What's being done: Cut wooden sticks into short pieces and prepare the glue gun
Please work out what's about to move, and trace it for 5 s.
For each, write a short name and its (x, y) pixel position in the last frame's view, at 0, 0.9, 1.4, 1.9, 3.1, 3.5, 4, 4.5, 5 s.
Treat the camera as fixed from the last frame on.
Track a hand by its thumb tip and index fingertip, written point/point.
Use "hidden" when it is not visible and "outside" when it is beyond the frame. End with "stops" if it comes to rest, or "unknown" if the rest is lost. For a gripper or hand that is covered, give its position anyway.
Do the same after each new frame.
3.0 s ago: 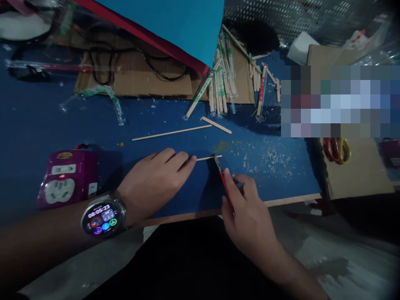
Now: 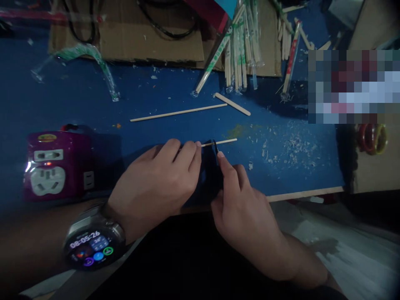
thin round wooden stick: (202, 145) (188, 148) (188, 148) stops
left hand: (190, 170)/(200, 146) (206, 196)/(215, 168) (203, 190)/(210, 157) (200, 187)/(210, 155) (206, 186)/(211, 153) (210, 188)/(211, 153) (206, 187)/(209, 151) (201, 184)/(211, 152) (204, 186)/(211, 152)
right hand: (224, 192)/(218, 153) (221, 189)/(218, 153) (222, 191)/(217, 154) (220, 190)/(215, 154) (223, 188)/(214, 151) (221, 186)/(215, 149) (220, 187)/(215, 150) stops

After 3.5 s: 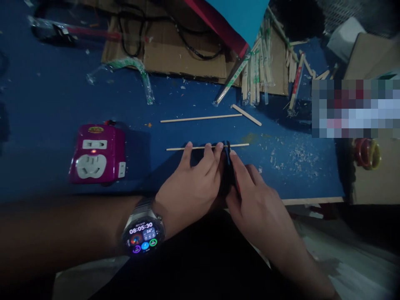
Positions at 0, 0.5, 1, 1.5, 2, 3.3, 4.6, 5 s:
left hand: (224, 186)/(227, 155) (221, 185)/(225, 153) (216, 182)/(226, 154) (218, 184)/(226, 154) (219, 184)/(227, 154) (212, 172)/(219, 143) (209, 173)/(219, 143) (208, 172)/(219, 144)

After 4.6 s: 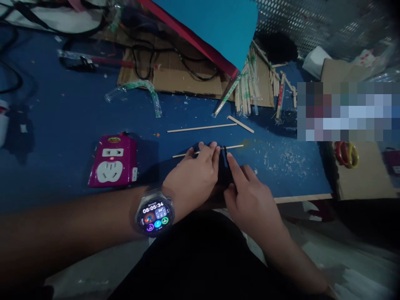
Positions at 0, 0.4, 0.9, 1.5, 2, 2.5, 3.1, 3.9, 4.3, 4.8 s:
red and black utility knife: (227, 171) (227, 170) (228, 170) (229, 176) (277, 149) (275, 140) (272, 129) (272, 129) (272, 129) hidden
thin round wooden stick: (208, 151) (208, 151) (208, 150) (220, 148) (223, 148) (219, 148) (220, 151) (232, 157) (235, 157) (231, 160)
flat wooden popsicle stick: (241, 124) (241, 124) (241, 124) (241, 124) (241, 124) (241, 124) (241, 124) (240, 124) (242, 127) (273, 116)
left hand: (211, 176)/(219, 149) (210, 175)/(219, 149) (211, 176)/(219, 152) (217, 182)/(218, 150) (221, 180)/(220, 149) (202, 154)/(208, 153) (209, 153)/(208, 156) (225, 160)/(225, 162) (239, 163)/(245, 158) (244, 160)/(244, 155)
right hand: (232, 185)/(227, 155) (231, 181)/(227, 152) (232, 184)/(228, 154) (234, 188)/(227, 159) (273, 154)/(274, 129) (254, 132)/(245, 127) (234, 149)/(228, 154) (249, 130)/(246, 130) (250, 136)/(248, 134) (259, 133)/(262, 122)

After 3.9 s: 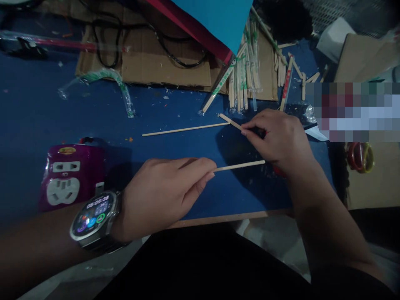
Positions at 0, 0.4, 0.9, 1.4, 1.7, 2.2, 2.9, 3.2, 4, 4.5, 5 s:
thin round wooden stick: (219, 169) (220, 174) (213, 179) (218, 177) (220, 179) (221, 179) (217, 179) (215, 179) stops
flat wooden popsicle stick: (234, 123) (236, 127) (272, 121) (254, 139) (257, 141) (256, 143) (251, 142) (251, 141) (247, 142) stops
left hand: (209, 174)/(211, 174) (223, 185)/(234, 173) (228, 184)/(232, 170) (230, 184)/(221, 180) (233, 191)/(221, 186) (233, 191)/(219, 185) (230, 192)/(220, 180) (230, 189)/(223, 175) (228, 190)/(232, 170) (227, 185)/(233, 167) (227, 186)/(235, 169)
right hand: (245, 130)/(241, 130) (246, 138)/(243, 135) (252, 143)/(256, 129) (236, 167)/(231, 142) (236, 170)/(231, 144) (234, 170)/(229, 144) (229, 163)/(226, 145) (229, 163)/(228, 145) (227, 162)/(224, 147) stops

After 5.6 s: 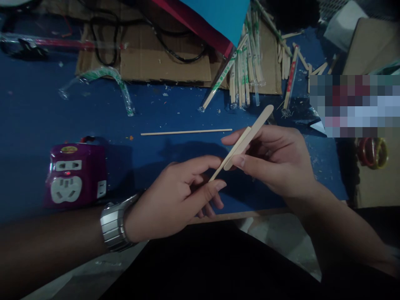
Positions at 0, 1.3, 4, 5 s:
red and black utility knife: hidden (277, 141) (244, 195) (249, 189)
thin round wooden stick: (214, 178) (217, 169) hidden (214, 165)
flat wooden popsicle stick: (249, 137) (234, 130) stops
left hand: (228, 183)/(237, 166) (206, 173)/(213, 170) unknown
right hand: (227, 158)/(222, 141) (266, 147)/(270, 118) (251, 210)/(239, 177) (254, 203)/(248, 170)

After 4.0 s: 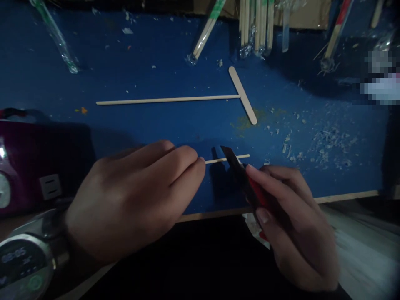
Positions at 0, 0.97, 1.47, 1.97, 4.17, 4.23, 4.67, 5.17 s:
red and black utility knife: (253, 190) (261, 183) (258, 183) (256, 185) (249, 180) (249, 180) (242, 179) (236, 177)
thin round wooden stick: hidden (212, 150) (210, 153) (214, 150) (217, 149) (217, 149) (218, 149) (231, 146)
right hand: (261, 207)/(248, 168) (267, 200)/(263, 158) (264, 198)/(259, 155) (263, 202)/(252, 160) (263, 196)/(251, 163) (262, 197)/(251, 164) (251, 197)/(242, 161) (245, 199)/(236, 160)

